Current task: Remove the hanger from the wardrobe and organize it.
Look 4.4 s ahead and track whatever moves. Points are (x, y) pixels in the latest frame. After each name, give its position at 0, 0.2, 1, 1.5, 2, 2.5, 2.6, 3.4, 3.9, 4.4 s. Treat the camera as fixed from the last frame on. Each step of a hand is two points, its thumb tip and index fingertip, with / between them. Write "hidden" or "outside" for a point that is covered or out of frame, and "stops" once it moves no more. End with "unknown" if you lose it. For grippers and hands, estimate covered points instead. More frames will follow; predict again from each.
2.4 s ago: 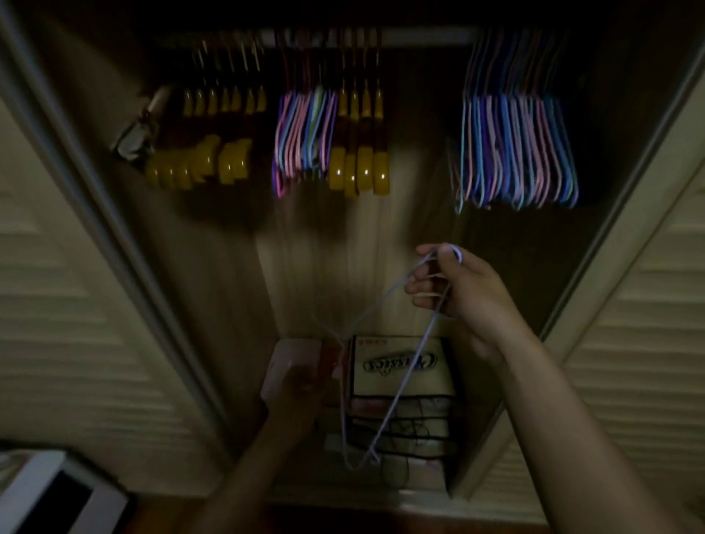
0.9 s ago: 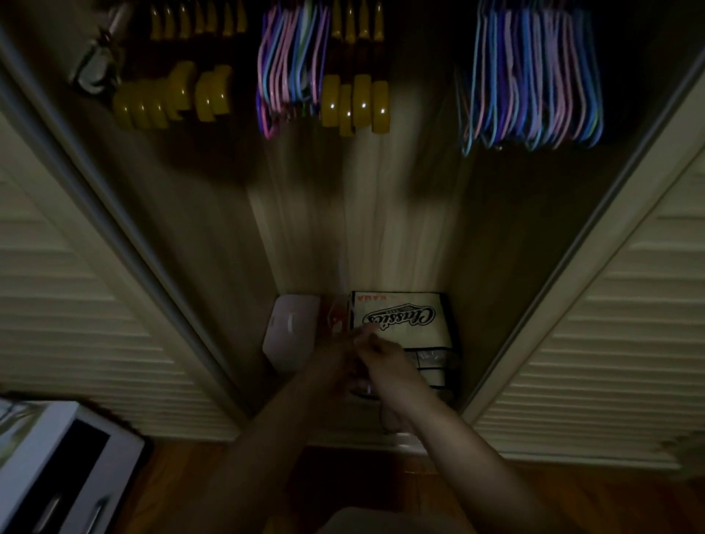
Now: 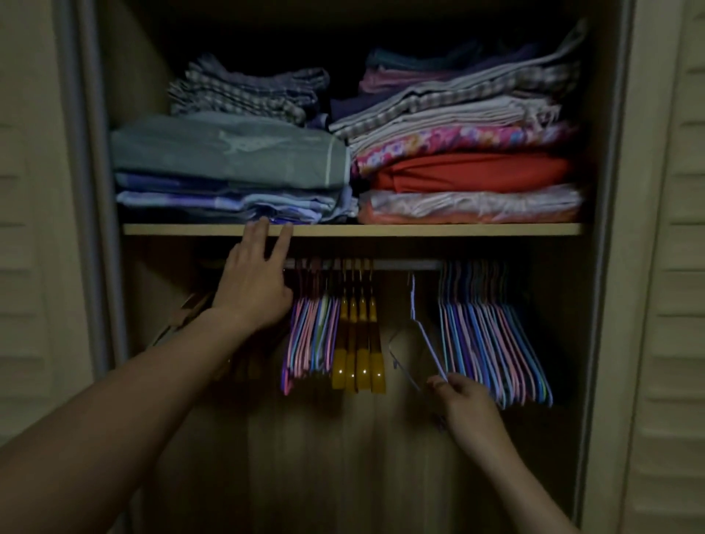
lavender wire hanger: (421, 355) (418, 342) (422, 327) (412, 329) (444, 331) hidden hidden hidden hidden hidden
glossy amber hanger with gold hook: (376, 341) (376, 341) (376, 341) (376, 341) (376, 341) (376, 341) (375, 340) (388, 308) (382, 516) outside
left hand: (289, 288)/(282, 221) (280, 286)/(282, 223) (287, 276)/(282, 219) (289, 279)/(283, 218) (290, 280)/(282, 218) (290, 284)/(283, 219) (289, 284)/(283, 218) (289, 286)/(282, 218) (306, 435)/(299, 409) outside
right hand: (433, 378)/(421, 389) (429, 360)/(417, 369) (423, 334)/(414, 335) (417, 351)/(415, 320) (460, 348)/(456, 328) (382, 352)/(388, 340) (375, 349)/(388, 347) (397, 289)/(388, 301) (420, 467)/(411, 495) (436, 501)/outside

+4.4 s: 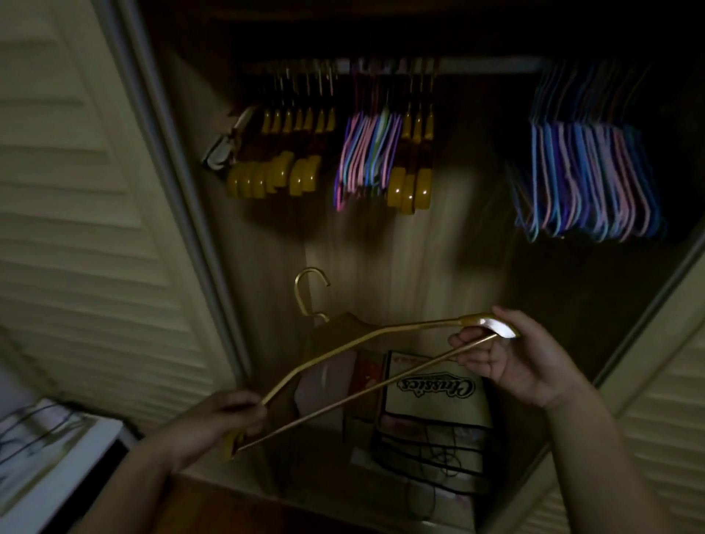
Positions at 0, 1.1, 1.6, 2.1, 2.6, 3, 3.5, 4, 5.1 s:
glossy amber hanger with gold hook: (358, 358) (260, 266) (231, 241) (228, 221) (235, 222) (251, 207) (324, 153) (344, 116) (336, 147)
glossy amber hanger with gold hook: (426, 157) (426, 157) (426, 157) (426, 157) (430, 155) (474, 154) (515, 151) stops
glossy amber hanger with gold hook: (413, 160) (413, 160) (413, 160) (413, 160) (416, 156) (460, 156) (483, 148) stops
glossy amber hanger with gold hook: (401, 155) (401, 155) (401, 155) (401, 155) (406, 157) (449, 155) (466, 151) stops
small bunch of multicolored wire hangers: (368, 154) (368, 154) (368, 148) (375, 151) (389, 152) (423, 152) (426, 144) (433, 136) (418, 155)
left hand: (269, 415)/(267, 421) (181, 299)/(196, 296) (163, 258)/(186, 258) (172, 229)/(179, 233) (169, 230)/(177, 237) (201, 214)/(201, 222) (308, 179)/(310, 185) (351, 130)/(347, 129) (358, 183)/(363, 165)
right hand: (486, 308)/(456, 332) (382, 186)/(377, 186) (334, 184)/(332, 180) (357, 201)/(325, 175) (367, 185)/(355, 167) (383, 182)/(380, 167) (383, 198)/(358, 167) (428, 161)/(407, 127) (514, 181)/(514, 155)

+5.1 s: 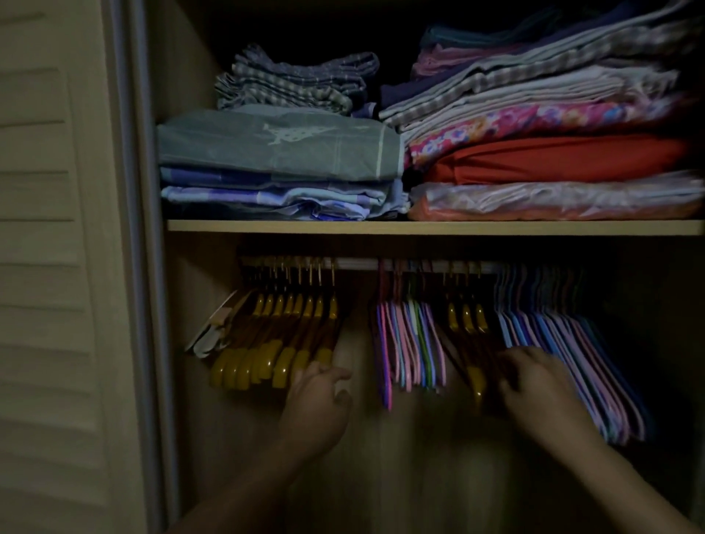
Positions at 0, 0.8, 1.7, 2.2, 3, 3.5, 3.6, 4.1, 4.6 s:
glossy amber hanger with gold hook: (495, 348) (493, 352) (481, 333) (490, 335) (494, 482) outside outside outside (307, 436)
left hand: (344, 383)/(349, 361) (350, 400)/(359, 393) (327, 401)/(342, 398) (357, 453)/(368, 448) (359, 521)/(372, 519) outside outside outside (278, 466)/(292, 430)
right hand: (499, 382)/(492, 355) (486, 386)/(501, 386) (472, 345)/(479, 348) (497, 336)/(505, 347) (511, 464)/(521, 475) outside outside outside (443, 445)/(436, 435)

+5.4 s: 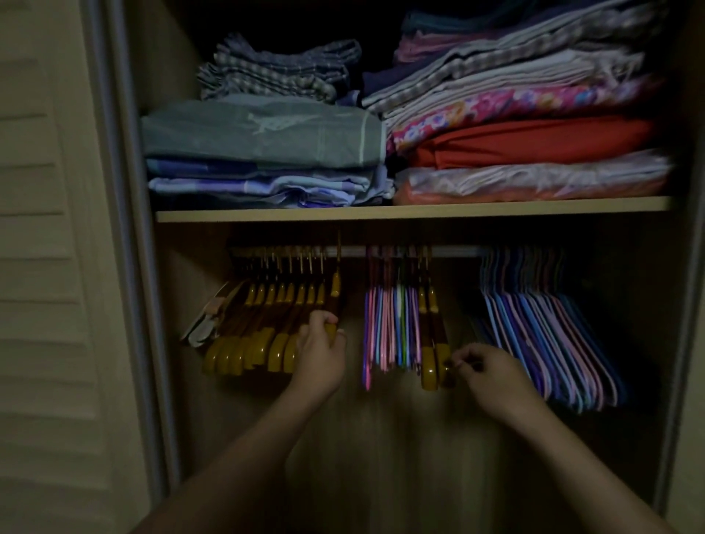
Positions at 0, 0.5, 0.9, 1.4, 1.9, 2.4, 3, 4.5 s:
glossy amber hanger with gold hook: (437, 329) (437, 329) (437, 329) (437, 331) (452, 320) (463, 305) (455, 455) (304, 515)
left hand: (341, 328)/(339, 316) (338, 319)/(333, 306) (348, 352)/(327, 322) (322, 368)/(329, 364) (320, 378)/(328, 375) (313, 379)/(320, 377) (336, 507)/(347, 509) outside/(268, 518)
right hand: (451, 362)/(444, 363) (450, 363)/(444, 368) (451, 369)/(445, 371) (427, 355)/(449, 342) (452, 342)/(466, 316) (475, 304)/(485, 288) (469, 434)/(475, 430) (464, 485)/(464, 469)

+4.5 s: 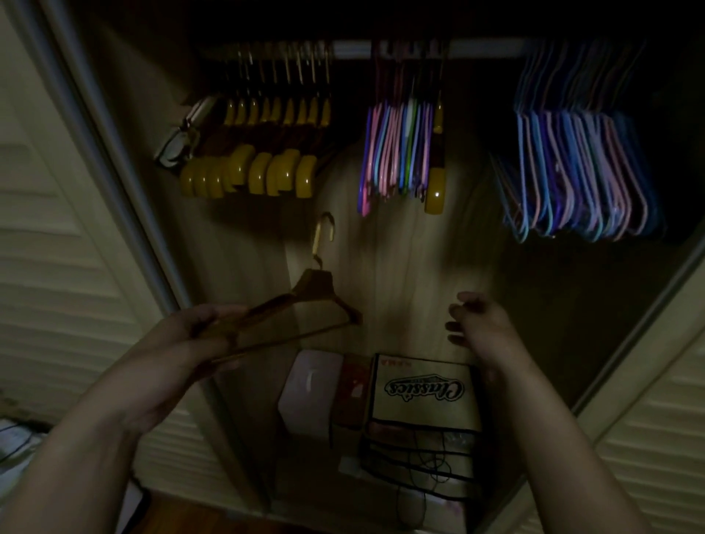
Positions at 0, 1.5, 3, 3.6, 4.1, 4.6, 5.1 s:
glossy amber hanger with gold hook: (292, 313) (339, 123) (331, 139) stops
glossy amber hanger with gold hook: (437, 153) (437, 153) (441, 150) (473, 109) (447, 194) (366, 385) (337, 391)
left hand: (242, 348)/(257, 314) (345, 114)/(345, 104) (309, 196)/(313, 182) (310, 220)/(318, 210) (318, 284)/(329, 276) (326, 378)/(323, 367) (227, 435)/(239, 436)
right hand: (453, 303)/(456, 292) (465, 205)/(465, 192) (435, 167)/(438, 179) (492, 64)/(501, 56) (469, 162)/(476, 160) (440, 356)/(433, 355) (482, 353)/(454, 353)

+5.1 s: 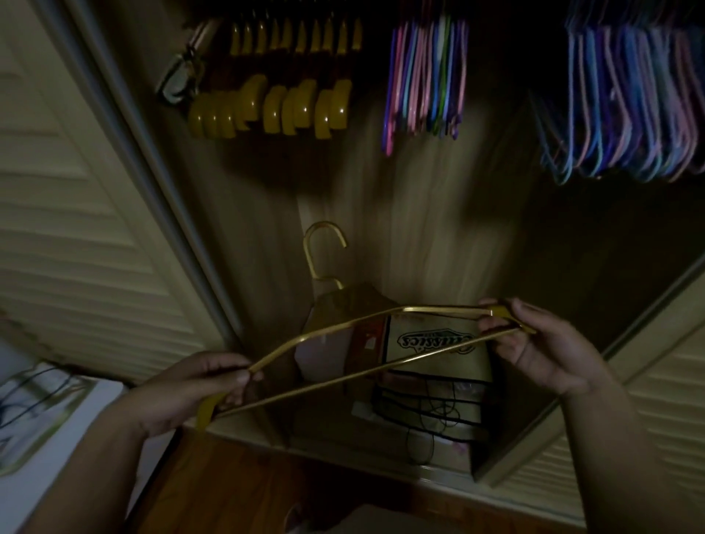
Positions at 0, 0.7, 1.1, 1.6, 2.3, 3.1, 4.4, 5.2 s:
glossy amber hanger with gold hook: (358, 339) (322, 294) (340, 213) (358, 103) (367, 37) (362, 45) stops
dark thin wire hanger: hidden hidden hidden hidden hidden (466, 63) (461, 65) (499, 22)
left hand: (251, 378)/(262, 380) (266, 335)/(264, 325) (307, 242)/(313, 212) (360, 146)/(363, 129) (383, 50)/(375, 27) (345, 73)/(346, 45) (365, 85)/(379, 72) (351, 81)/(366, 67)
right hand: (510, 303)/(480, 303) (475, 255)/(469, 251) (501, 182)/(494, 173) (491, 173)/(483, 168) (503, 190)/(493, 185) (474, 41)/(468, 54) (449, 66)/(456, 70) outside

